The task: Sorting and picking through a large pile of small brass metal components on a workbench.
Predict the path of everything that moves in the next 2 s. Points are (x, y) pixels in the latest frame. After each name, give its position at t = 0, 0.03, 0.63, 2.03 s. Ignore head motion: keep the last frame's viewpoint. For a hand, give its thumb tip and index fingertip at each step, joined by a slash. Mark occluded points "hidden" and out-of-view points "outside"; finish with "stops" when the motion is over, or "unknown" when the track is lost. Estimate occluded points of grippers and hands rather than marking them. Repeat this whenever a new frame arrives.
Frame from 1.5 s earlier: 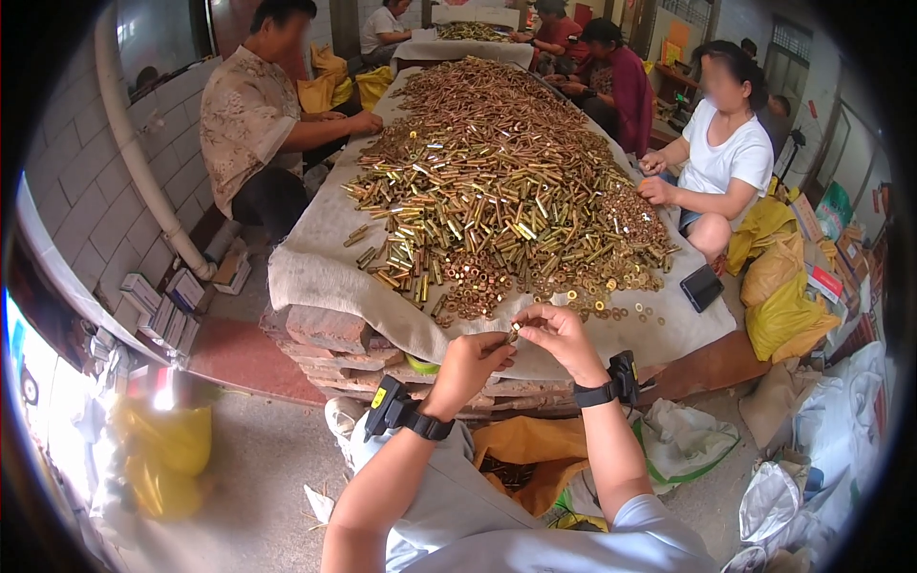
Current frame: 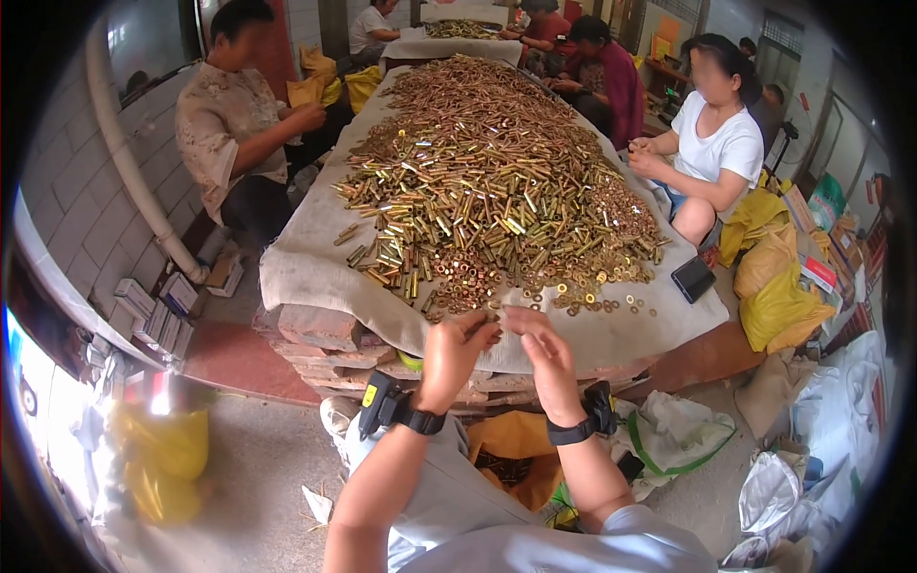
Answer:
brass sleeve bolt: (493, 318) (490, 318) (538, 389) hidden
left hand: (495, 327)/(493, 321) (492, 324)/(490, 318) (528, 398)/(526, 388) (523, 403)/(513, 389)
right hand: (520, 335)/(514, 299) (520, 336)/(513, 300) (551, 387)/(557, 386) (499, 236)/(494, 227)

